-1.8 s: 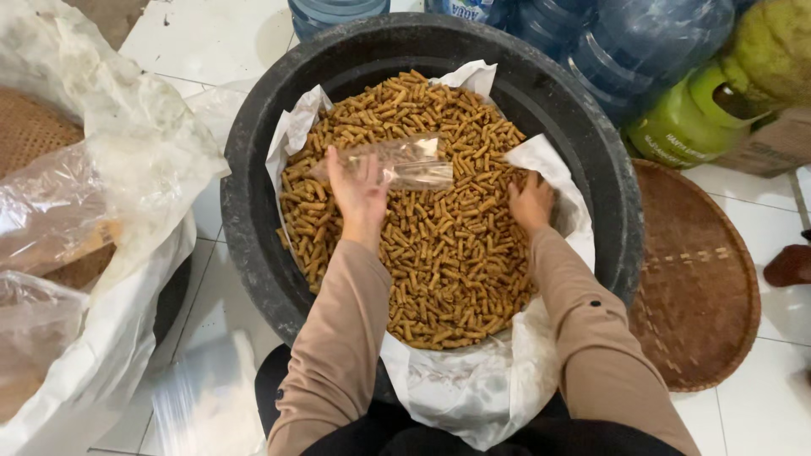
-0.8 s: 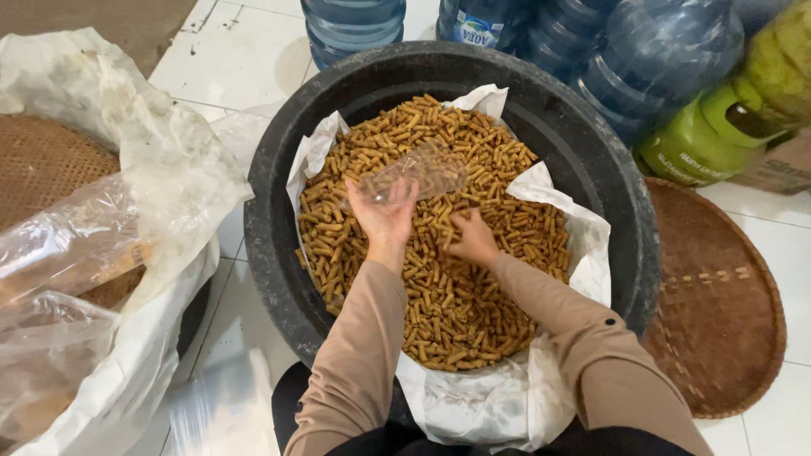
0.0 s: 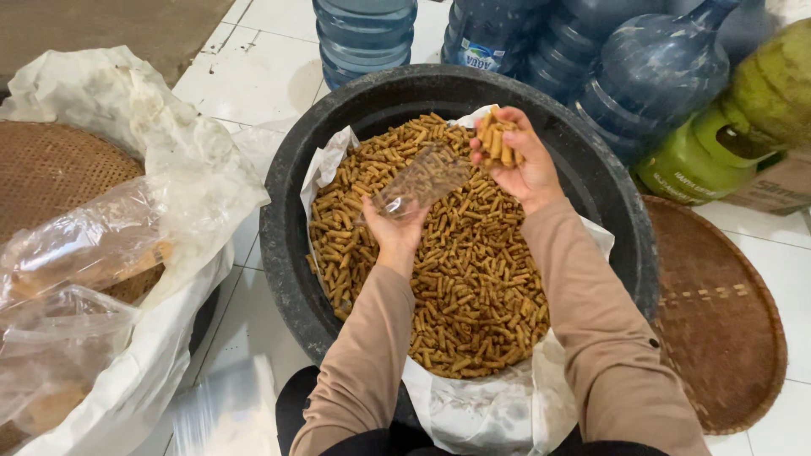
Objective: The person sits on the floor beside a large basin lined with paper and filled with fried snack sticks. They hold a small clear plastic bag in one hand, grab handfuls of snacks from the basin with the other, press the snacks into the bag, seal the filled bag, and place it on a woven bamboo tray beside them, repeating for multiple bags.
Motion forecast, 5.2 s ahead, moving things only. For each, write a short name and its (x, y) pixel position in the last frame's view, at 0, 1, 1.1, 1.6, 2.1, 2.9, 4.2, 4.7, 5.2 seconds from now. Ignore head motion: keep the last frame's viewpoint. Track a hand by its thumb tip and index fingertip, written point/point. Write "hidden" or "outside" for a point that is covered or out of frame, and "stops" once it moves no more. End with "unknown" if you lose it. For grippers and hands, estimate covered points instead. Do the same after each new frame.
small clear plastic bag: (422, 181) (405, 172) (397, 174) (403, 177) (408, 189) (416, 192) (435, 216) (485, 244) outside
handful of fried snack sticks: (498, 139) (395, 191) (389, 191) (383, 197) (388, 208) hidden hidden hidden hidden
left hand: (365, 199)/(390, 192) (355, 198)/(383, 176) (348, 193)/(382, 168) (341, 197)/(367, 174) (345, 211)/(369, 191) (356, 214)/(378, 195) (387, 224)/(402, 212) (478, 234)/(483, 225) (496, 342)/(478, 312)
right hand: (507, 137)/(504, 118) (525, 110)/(489, 118) (490, 123)/(471, 129) (416, 233)/(426, 199) (467, 320)/(451, 301) (495, 142)/(484, 131) (484, 194)/(488, 176) (511, 279)/(516, 239) (808, 445)/outside

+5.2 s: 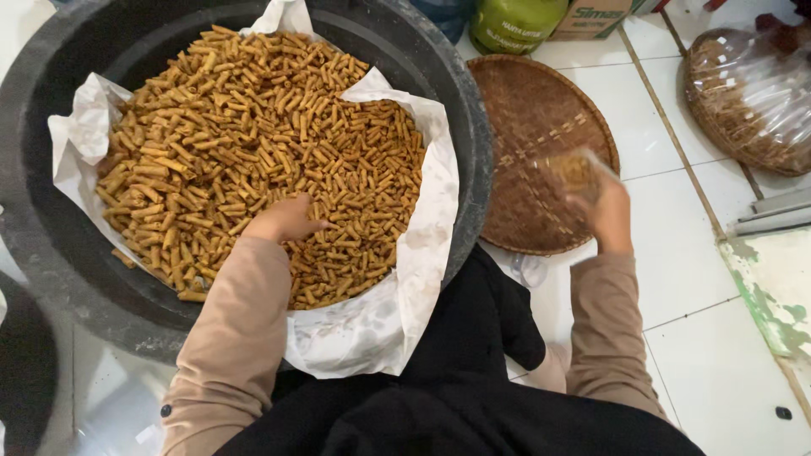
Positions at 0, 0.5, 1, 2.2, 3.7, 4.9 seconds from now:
small clear plastic bag: (573, 175) (551, 237) (558, 234) stops
small clear plastic bag: hidden hidden hidden outside (203, 105) (306, 244)
left hand: (326, 226)/(303, 207) (270, 243)/(248, 218) (149, 420)/outside (49, 410)/(8, 436) (193, 120)/(148, 97) (304, 232)/(292, 231)
right hand: (572, 200)/(584, 160) (575, 250)/(587, 232) (329, 250)/(304, 221) (142, 87)/(137, 81) (337, 161)/(333, 148) (339, 115)/(334, 98)

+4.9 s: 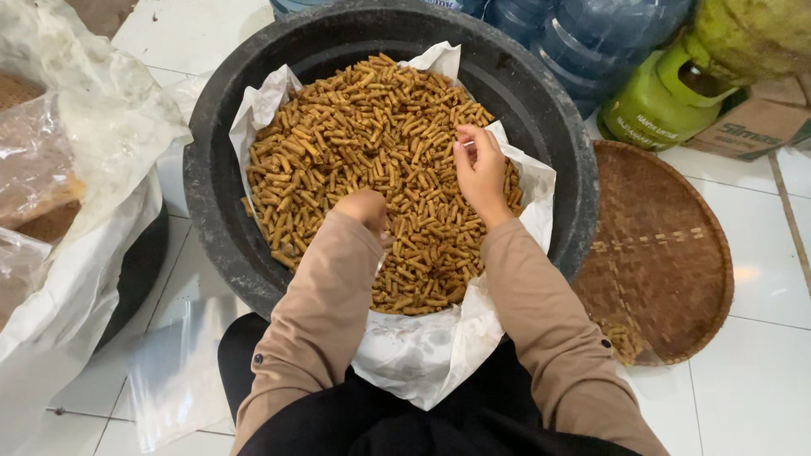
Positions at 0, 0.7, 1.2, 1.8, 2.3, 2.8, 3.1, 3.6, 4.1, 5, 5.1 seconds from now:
small clear plastic bag: (381, 247) (375, 122) (312, 129) (383, 151) (357, 126) (376, 133) (417, 153) (408, 130) (304, 118) (158, 152) (201, 148)
left hand: (384, 235)/(374, 231) (306, 122)/(319, 130) (369, 131)/(353, 144) (425, 165)/(409, 157) (387, 163)/(356, 125) (386, 169)/(370, 117) (419, 199)/(417, 136) (414, 147)/(414, 123) (257, 103)/(201, 83) outside/(41, 86) (54, 132)/(99, 84)
right hand: (457, 144)/(458, 129) (431, 157)/(427, 140) (412, 163)/(408, 150) (428, 159)/(431, 150) (407, 173)/(396, 156) (407, 164)/(407, 128) (434, 153)/(436, 127) (392, 164)/(421, 120) (260, 217)/(238, 203) (305, 259)/(288, 246) (348, 241)/(335, 232)

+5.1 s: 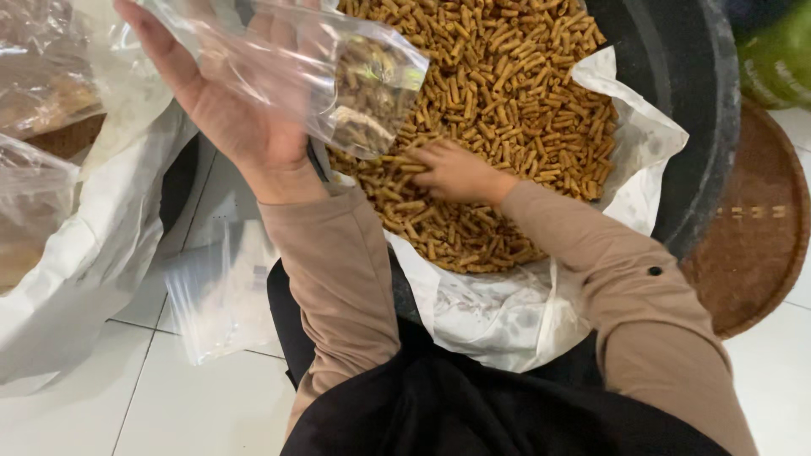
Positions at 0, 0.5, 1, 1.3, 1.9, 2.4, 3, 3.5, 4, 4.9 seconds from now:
small clear plastic bag: (310, 70) (432, 67) (481, 74) (478, 73) (462, 54) (470, 66) (473, 50) (458, 47) (467, 57) (479, 73)
handful of fried snack sticks: hidden hidden hidden hidden (510, 250) (612, 13) (450, 71) (427, 69) (428, 74) hidden
left hand: (127, 30)/outside (346, 26)/(365, 1) (401, 47)/(425, 43) (407, 55)/(417, 53) (379, 63)/(411, 58) (387, 75)/(407, 70) (383, 76)/(415, 57) (371, 70)/(404, 46) (377, 72)/(404, 56) (423, 38)/(447, 40)
right hand: (434, 189)/(417, 175) (434, 257)/(406, 235) (511, 174)/(521, 154) (481, 235)/(492, 205) (520, 271)/(494, 248) (580, 7)/outside (664, 14)/outside (468, 257)/(453, 216) (592, 74)/(599, 42) (526, 138)/(506, 96)

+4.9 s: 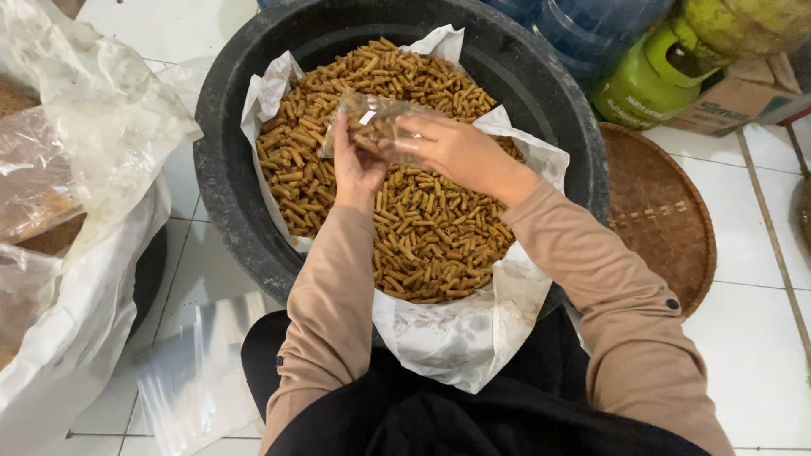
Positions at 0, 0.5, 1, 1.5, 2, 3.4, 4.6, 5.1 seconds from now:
small clear plastic bag: (380, 129) (419, 150) (666, 258) (632, 296) (630, 298) (632, 288) stops
small clear plastic bag: hidden hidden hidden hidden (203, 386) (435, 174) (469, 124) (346, 128)
left hand: (339, 115)/(361, 115) (431, 142)/(437, 143) (452, 191)/(435, 167) (394, 208)/(381, 170) (217, 349)/(162, 371) (432, 114)/(416, 124) (488, 146)/(458, 124) (300, 101)/(270, 112)
right hand: (422, 165)/(395, 138) (449, 181)/(443, 134) (668, 277)/(694, 242) (609, 311)/(610, 293) (623, 321)/(623, 313) (506, 140)/(508, 123) (472, 133)/(471, 98) (421, 169)/(420, 142)

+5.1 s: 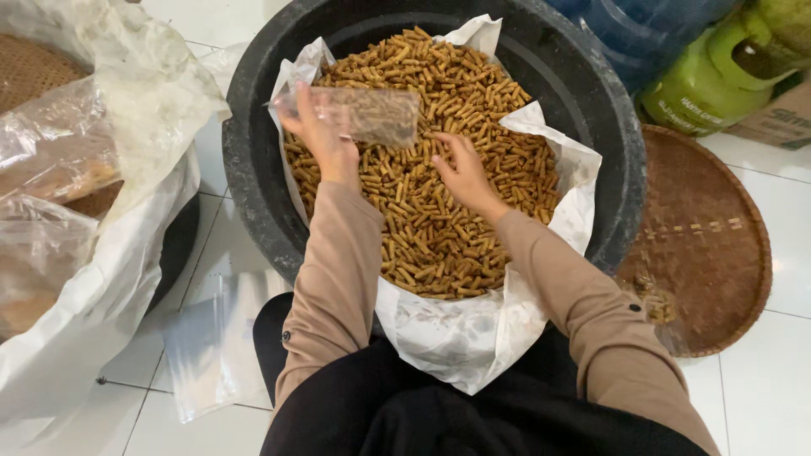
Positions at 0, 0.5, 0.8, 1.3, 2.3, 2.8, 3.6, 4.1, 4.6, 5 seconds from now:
small clear plastic bag: (355, 115) (393, 117) (396, 113) (402, 114) (395, 121) (394, 109) (392, 109) (398, 108) (615, 145) (709, 314)
handful of fried snack sticks: hidden hidden (425, 239) (486, 100) (379, 127) (378, 131) hidden hidden hidden hidden
left hand: (307, 85)/(283, 95) (337, 105)/(346, 109) (340, 111)/(352, 117) (344, 117)/(371, 112) (327, 102)/(381, 79) (328, 129)/(352, 118) (328, 136)/(356, 118) (363, 103)/(382, 99) (466, 161)/(460, 147) (376, 161)/(369, 134)
right hand: (428, 161)/(431, 134) (405, 231)/(398, 194) (430, 261)/(419, 245) (485, 100)/(483, 87) (431, 243)/(438, 208) (467, 258)/(451, 243) (444, 45)/(433, 56) (441, 135)/(422, 109) (611, 198)/(638, 150) (698, 311)/(716, 293)

